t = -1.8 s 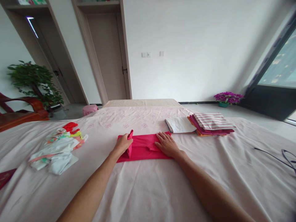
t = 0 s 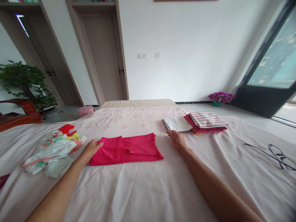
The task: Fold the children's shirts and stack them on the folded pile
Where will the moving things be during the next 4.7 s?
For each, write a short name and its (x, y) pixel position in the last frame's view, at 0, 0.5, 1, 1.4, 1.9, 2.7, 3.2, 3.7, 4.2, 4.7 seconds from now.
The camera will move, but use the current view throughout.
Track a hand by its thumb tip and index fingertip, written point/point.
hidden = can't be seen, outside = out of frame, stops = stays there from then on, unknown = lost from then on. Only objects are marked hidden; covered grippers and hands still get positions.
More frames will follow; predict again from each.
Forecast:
left hand: (105, 142)/(102, 141) (128, 147)/(124, 139) (103, 146)/(102, 145) (106, 144)/(106, 143) (112, 135)/(112, 132) (124, 144)/(118, 142) (118, 142)/(117, 142) (126, 139)/(126, 140) (121, 144)/(120, 138) (109, 148)/(108, 148)
right hand: (169, 131)/(166, 133) (165, 135)/(165, 139) (160, 137)/(158, 135) (128, 157)/(125, 145) unknown

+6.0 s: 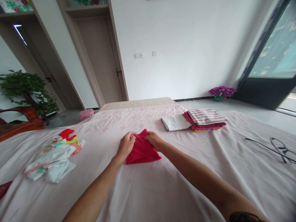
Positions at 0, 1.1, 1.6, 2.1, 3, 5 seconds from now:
bright pink shirt: (142, 149) (142, 148) (142, 150) (141, 149) (198, 103) (187, 143)
left hand: (134, 138)/(137, 134) (142, 156)/(137, 142) (136, 164)/(136, 150) (135, 164)/(135, 150) (130, 163)/(132, 153) (130, 163)/(134, 155)
right hand: (142, 138)/(143, 137) (147, 147)/(147, 137) (147, 141)/(151, 142) (143, 143)/(145, 143) (200, 99)/(200, 99) unknown

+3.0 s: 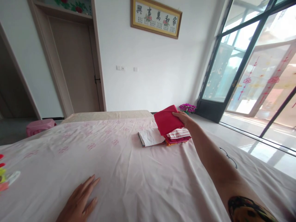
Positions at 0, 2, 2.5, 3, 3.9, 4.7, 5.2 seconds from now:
bright pink shirt: (168, 120) (160, 162) (160, 162) (160, 162) hidden (172, 122) (173, 130)
red-and-white striped folded shirt: (179, 133) hidden (165, 123) (151, 134) stops

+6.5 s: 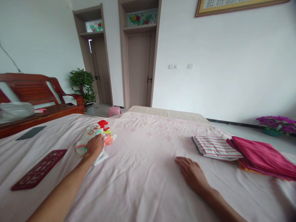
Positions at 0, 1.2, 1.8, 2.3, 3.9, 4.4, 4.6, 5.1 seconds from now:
white printed tank top with orange trim: (95, 151) (127, 163) (147, 151) (147, 160) (149, 175) (151, 169) (156, 162) (163, 114)
left hand: (103, 137)/(103, 139) (105, 151)/(104, 151) (111, 146)/(110, 146) (124, 153)/(126, 149) (115, 141)/(114, 136) (114, 136)/(113, 134) (113, 131)/(112, 127) (125, 103)/(123, 103)
right hand: (181, 166)/(175, 162) (156, 163)/(155, 157) (189, 150)/(184, 150) (170, 149)/(170, 143) (189, 162)/(183, 163) (174, 149)/(173, 150) (194, 136)/(191, 135) (205, 101)/(203, 99)

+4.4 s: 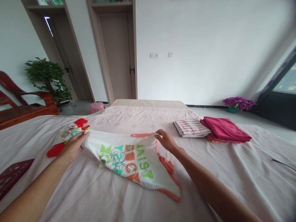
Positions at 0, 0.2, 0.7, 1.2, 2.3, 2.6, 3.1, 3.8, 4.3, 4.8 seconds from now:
white printed tank top with orange trim: (131, 159) (131, 152) (137, 104) (139, 137) (139, 146) (139, 148) (139, 147) (135, 145) stops
left hand: (91, 134)/(91, 132) (87, 128)/(87, 124) (98, 95)/(96, 95) (104, 150)/(106, 146) (127, 132)/(126, 128) (127, 130)/(124, 126) (120, 130)/(116, 126) (120, 152)/(119, 142) (103, 156)/(107, 150) (179, 177)/(176, 172)
right hand: (156, 136)/(155, 136) (171, 121)/(169, 120) (180, 87)/(179, 85) (178, 148)/(172, 150) (154, 138)/(155, 130) (146, 130)/(147, 126) (155, 126)/(158, 121) (153, 144)/(153, 135) (182, 151)/(176, 148) (181, 152)/(175, 151)

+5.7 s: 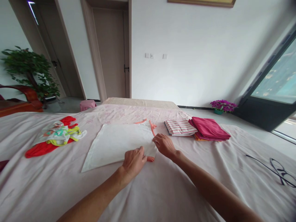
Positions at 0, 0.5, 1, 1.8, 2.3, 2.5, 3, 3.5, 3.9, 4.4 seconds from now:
white printed tank top with orange trim: (123, 143) (124, 142) (123, 143) (126, 143) (126, 141) (127, 139) (127, 138) (127, 137) (127, 137) (127, 145)
left hand: (145, 156)/(143, 154) (106, 166)/(115, 162) (82, 165)/(91, 162) (84, 163)/(89, 160) unknown
right hand: (155, 141)/(153, 142) (162, 157)/(153, 155) (162, 149)/(146, 144) (169, 156)/(165, 156) (160, 134)/(159, 137) (156, 129)/(157, 133) (156, 129)/(155, 130) (149, 142)/(148, 133) (160, 143)/(154, 144) (146, 148)/(142, 140)

